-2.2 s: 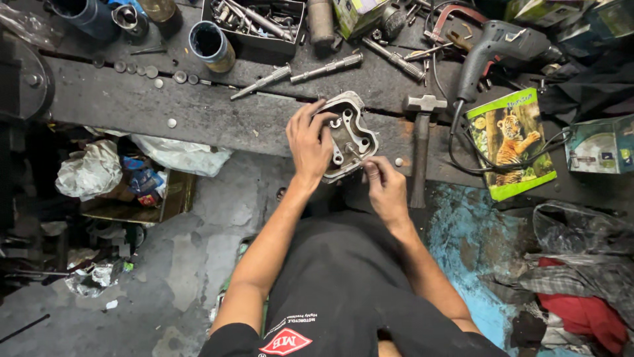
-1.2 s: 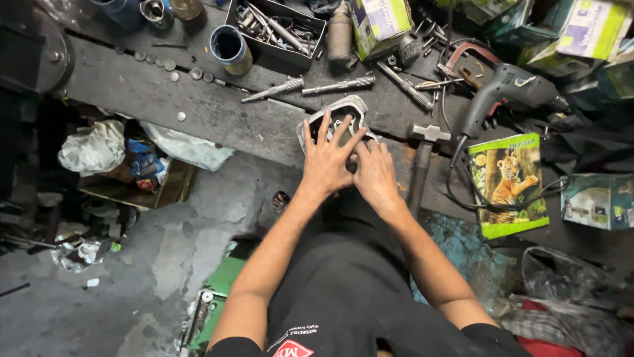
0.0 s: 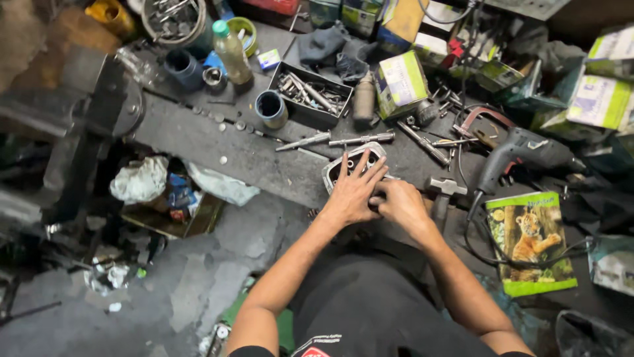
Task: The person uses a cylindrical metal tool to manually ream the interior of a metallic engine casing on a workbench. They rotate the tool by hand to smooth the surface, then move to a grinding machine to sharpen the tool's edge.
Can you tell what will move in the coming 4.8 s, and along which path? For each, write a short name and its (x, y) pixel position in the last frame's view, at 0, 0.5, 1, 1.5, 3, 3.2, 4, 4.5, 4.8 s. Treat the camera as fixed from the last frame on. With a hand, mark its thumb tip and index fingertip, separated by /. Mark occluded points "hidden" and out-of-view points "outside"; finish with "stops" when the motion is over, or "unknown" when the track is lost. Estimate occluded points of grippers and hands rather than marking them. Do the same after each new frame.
left hand: (373, 216)/(386, 169) (378, 217)/(391, 179) stops
right hand: (373, 202)/(375, 193) (380, 212)/(382, 205) (380, 219)/(384, 213) (380, 217)/(383, 210) (385, 218)/(388, 212) (385, 220)/(389, 215) (386, 214)/(392, 208) (377, 215)/(381, 210) (377, 215)/(381, 212)

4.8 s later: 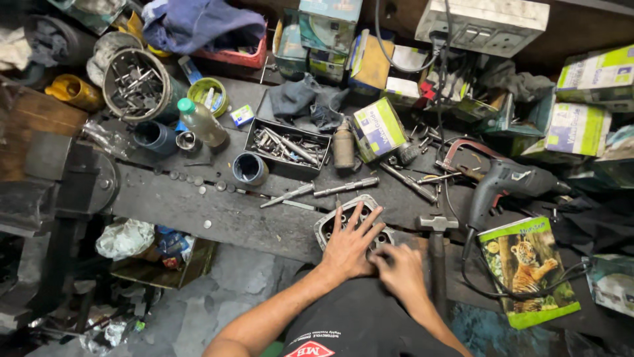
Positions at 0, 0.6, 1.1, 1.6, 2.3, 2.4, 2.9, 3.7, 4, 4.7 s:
right hand: (373, 258)/(376, 254) (383, 260)/(385, 256) (384, 260)/(384, 256) (383, 262)/(386, 257) (383, 258)/(387, 254) (384, 260)/(387, 257) (378, 261)/(380, 248) (387, 251)/(386, 242) stops

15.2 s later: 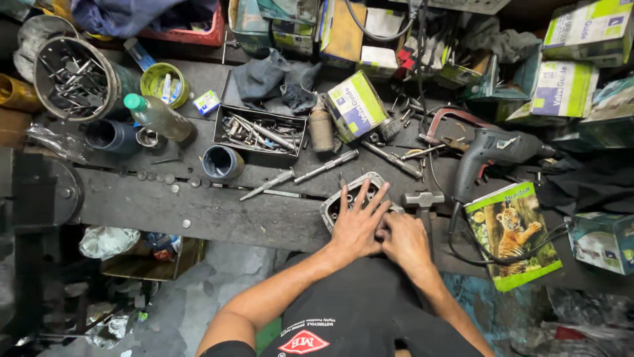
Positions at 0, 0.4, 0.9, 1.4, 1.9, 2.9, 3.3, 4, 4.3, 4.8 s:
silver engine casing: (361, 206) (362, 206) (363, 208) (363, 209) (362, 210) (361, 209) (362, 209) (368, 236) stops
thin cylindrical metal tool: hidden hidden hidden hidden hidden (389, 231) (394, 228) (389, 218) (384, 220) (362, 200)
grey-blue rag: (299, 87) (299, 87) (299, 87) (299, 87) (299, 87) (299, 87) (299, 87) (299, 87) (293, 84) (377, 184)
left hand: (382, 240)/(387, 202) (382, 238)/(387, 203) (385, 238)/(386, 200) (382, 239)/(386, 200) (383, 235)/(387, 198) (393, 238)/(383, 193) (391, 238)/(383, 193) (301, 78)/(278, 88) (281, 77)/(269, 79) (344, 174)/(347, 160)
right hand: (381, 236)/(386, 231) (383, 235)/(388, 231) (386, 232)/(388, 228) (382, 230)/(384, 224) (387, 234)/(389, 227) (402, 233)/(400, 227) (403, 229)/(402, 224) (396, 213)/(392, 215) (392, 218)/(387, 221) (386, 233)/(387, 230)

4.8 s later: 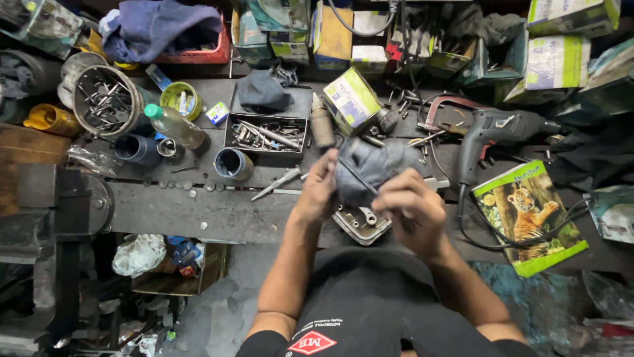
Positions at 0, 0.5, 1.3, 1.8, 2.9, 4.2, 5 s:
silver engine casing: (363, 216) (363, 216) (363, 216) (363, 184) (365, 187) (355, 189) (359, 189)
thin cylindrical metal tool: (358, 178) (370, 185) (389, 220) (404, 221) (391, 219) hidden hidden
grey-blue rag: (374, 167) (358, 150) (255, 109) (241, 73) stops
left hand: (343, 161)/(345, 149) (369, 176)/(372, 165) (253, 126)/(240, 114) (395, 233)/(390, 185) (394, 233)/(389, 184) (387, 223)/(390, 183) (389, 223)/(391, 183)
right hand: (383, 207)/(383, 204) (385, 190)/(373, 179) (408, 228)/(410, 228) (421, 221)/(413, 225) (403, 232)/(396, 227) (387, 222)/(391, 203) (385, 218)/(396, 210)

